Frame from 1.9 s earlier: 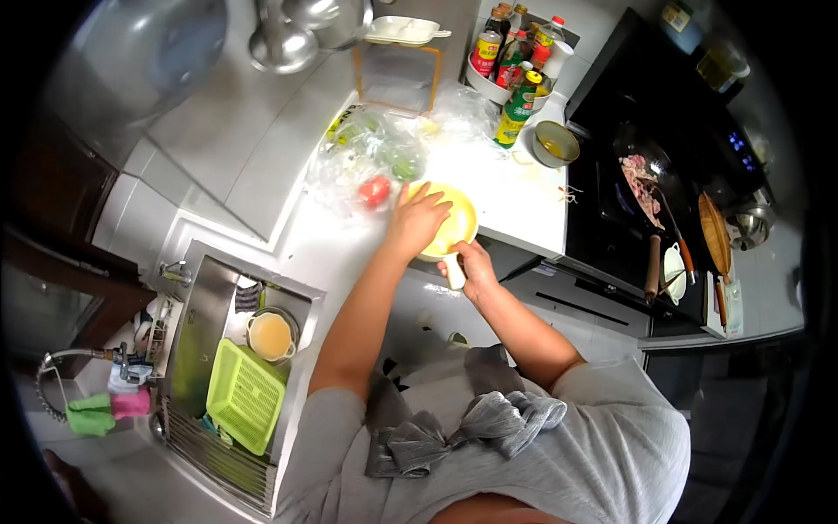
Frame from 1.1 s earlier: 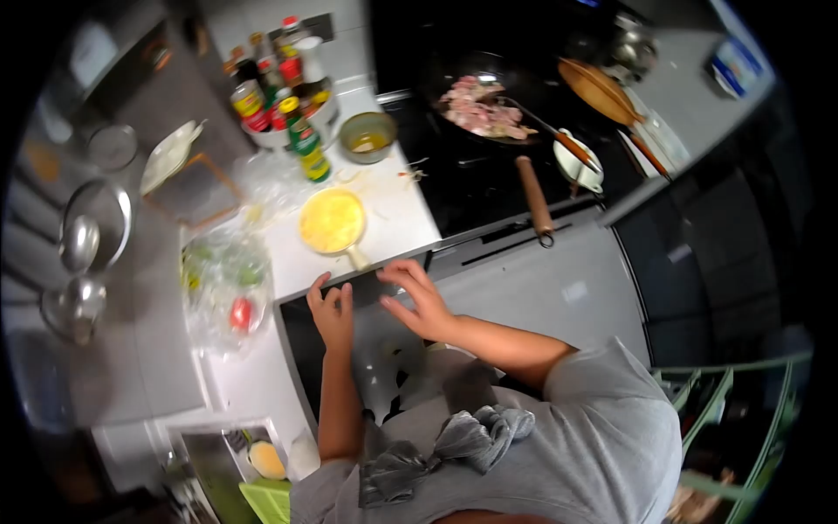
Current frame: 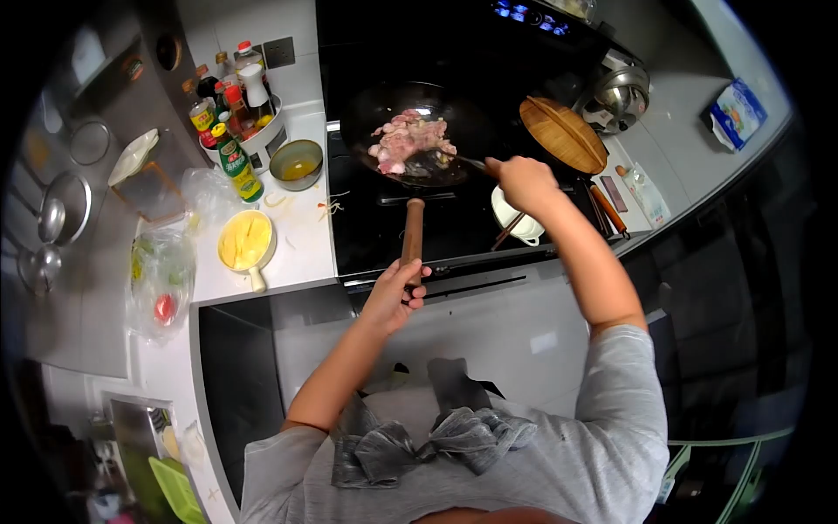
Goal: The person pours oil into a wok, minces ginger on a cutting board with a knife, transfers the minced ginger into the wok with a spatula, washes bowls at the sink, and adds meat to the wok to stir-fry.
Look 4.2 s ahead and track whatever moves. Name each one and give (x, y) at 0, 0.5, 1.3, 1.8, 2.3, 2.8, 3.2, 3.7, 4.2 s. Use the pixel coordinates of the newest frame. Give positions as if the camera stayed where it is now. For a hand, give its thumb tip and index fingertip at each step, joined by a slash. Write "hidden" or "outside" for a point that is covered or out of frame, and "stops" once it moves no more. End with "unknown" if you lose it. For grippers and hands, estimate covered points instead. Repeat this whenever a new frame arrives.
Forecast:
metal spatula with wooden handle: (469, 161) (445, 139) (465, 128) (487, 156) (455, 135) (476, 166) (504, 139) (468, 129) (438, 158)
right hand: (510, 176)/(496, 167) (467, 163)/(459, 140) (493, 165)/(487, 142) (555, 166)/(537, 148) (477, 156)/(473, 139) (538, 175)/(521, 162) (531, 137)/(555, 141) (521, 136)/(517, 118) (473, 165)/(476, 169)

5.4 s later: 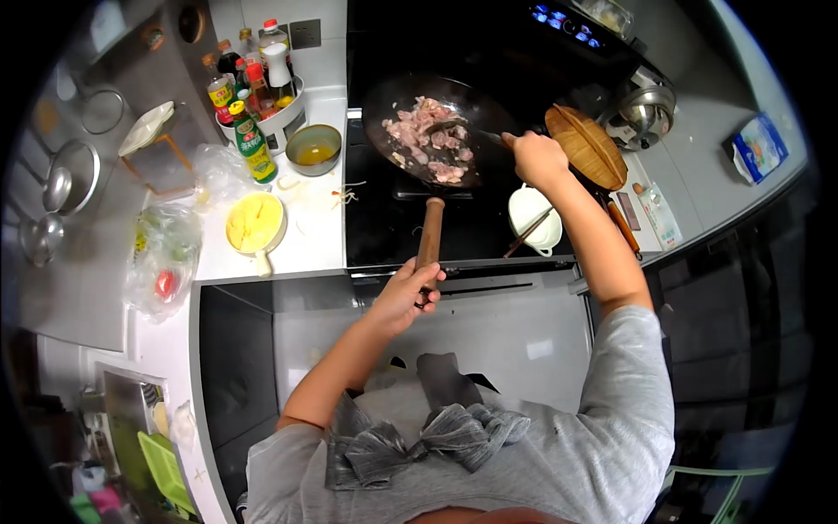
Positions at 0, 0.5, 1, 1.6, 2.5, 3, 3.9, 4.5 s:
metal spatula with wooden handle: (479, 132) (488, 158) (469, 152) (493, 129) (501, 126) (497, 145) (488, 146) (534, 139)
right hand: (524, 155)/(509, 141) (548, 196)/(524, 170) (529, 189)/(506, 163) (534, 162)/(522, 140) (534, 154)/(525, 135) (570, 170)/(539, 147) (563, 171)/(535, 151) (566, 141)/(579, 142)

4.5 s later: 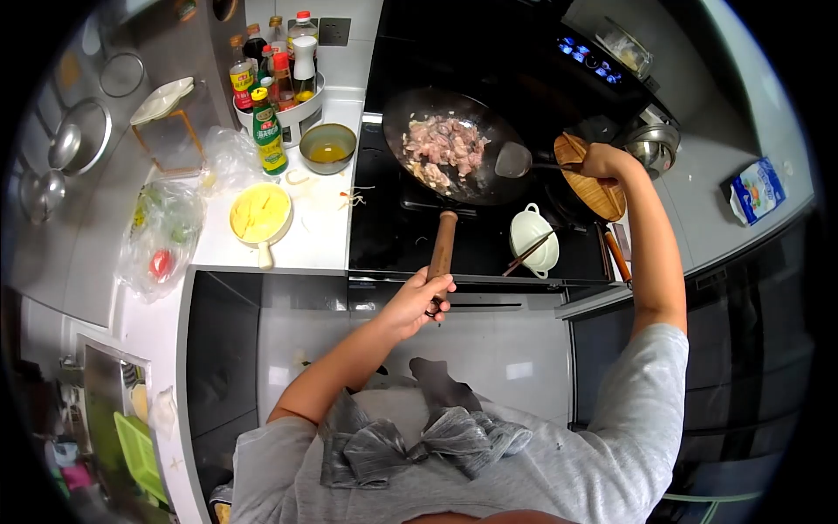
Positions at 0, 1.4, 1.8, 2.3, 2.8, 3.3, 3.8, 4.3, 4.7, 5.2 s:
metal spatula with wooden handle: (547, 166) (515, 146) (505, 175) (487, 167) (480, 162) (542, 196) (488, 170) (498, 178) (489, 181) (513, 189)
black wok with wooden handle: (454, 145) (451, 145) (454, 146) (456, 147) (457, 147) (459, 147) (460, 146) (462, 149) (464, 149) (473, 150)
right hand: (577, 171)/(589, 174) (580, 177)/(576, 160) (546, 219)/(539, 188) (535, 212)/(517, 179) (513, 202)/(501, 172) (611, 222)/(587, 203) (518, 210)/(506, 183) (544, 206)/(523, 186) (531, 225)/(512, 197) (547, 231)/(534, 200)

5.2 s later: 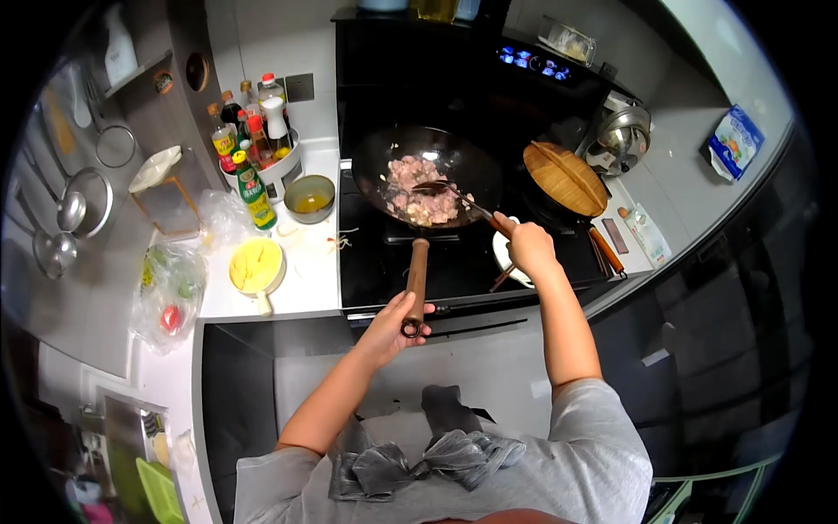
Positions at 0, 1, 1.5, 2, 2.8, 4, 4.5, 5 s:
metal spatula with wooden handle: (474, 206) (496, 231) (494, 226) (461, 209) (475, 212) (469, 213) (468, 211) (482, 208)
left hand: (409, 293)/(424, 297) (305, 425)/(297, 425) (305, 433)/(300, 435) (310, 410)/(301, 408) (315, 419)/(306, 417) stops
right hand: (515, 238)/(497, 211) (532, 285)/(527, 253) (542, 268)/(529, 244) (489, 253)/(485, 227) (513, 254)/(502, 227) (502, 253)/(495, 228) (496, 250)/(493, 223) (505, 262)/(506, 233)

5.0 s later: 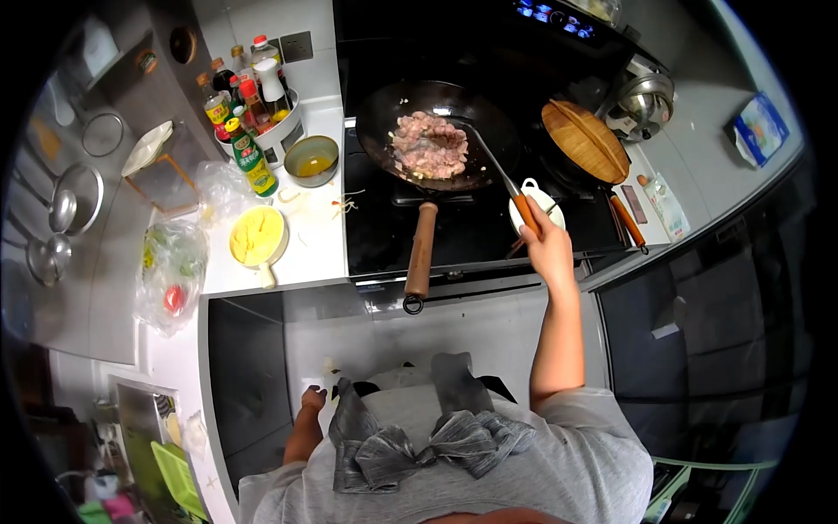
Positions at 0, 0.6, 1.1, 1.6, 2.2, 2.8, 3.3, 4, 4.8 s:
metal spatula with wooden handle: (500, 170) (523, 184) (511, 178) (510, 185) (500, 191) (496, 195) (497, 193) (505, 194) (506, 196)
left hand: (327, 391)/(317, 388) (327, 378)/(317, 374) (322, 386)/(320, 389) (318, 382)/(316, 383) (324, 373)/(318, 385) stops
right hand: (524, 231)/(527, 200) (550, 259)/(538, 260) (543, 254)/(527, 250) (537, 257)/(529, 254) (534, 260)/(521, 255) (531, 258)/(518, 255) (532, 255)/(523, 259) (534, 258)/(525, 258) (532, 262)/(527, 262)

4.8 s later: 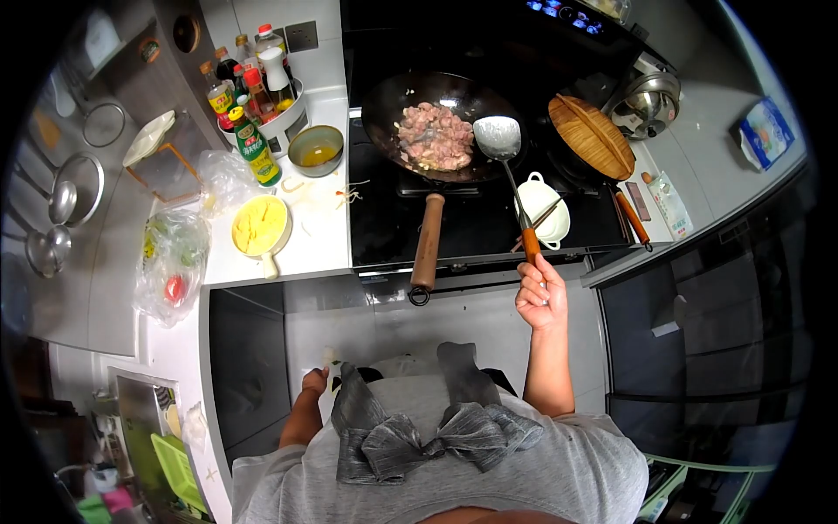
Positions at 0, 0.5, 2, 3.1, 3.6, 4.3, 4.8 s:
metal spatula with wooden handle: (515, 189) (515, 188) (513, 195) (510, 189) (518, 187) (452, 115) (492, 133)
left hand: (329, 367)/(322, 377) (328, 366)/(321, 376) (331, 372)/(325, 379) (331, 374)/(325, 383) (331, 372)/(325, 381) (328, 389)/(323, 398) (328, 369)/(323, 375)
right hand: (539, 255)/(534, 256) (541, 254)/(527, 246) (539, 261)/(534, 261) (538, 257)/(532, 260) (541, 258)/(533, 250) (469, 154)/(473, 127) (553, 161)/(534, 134)

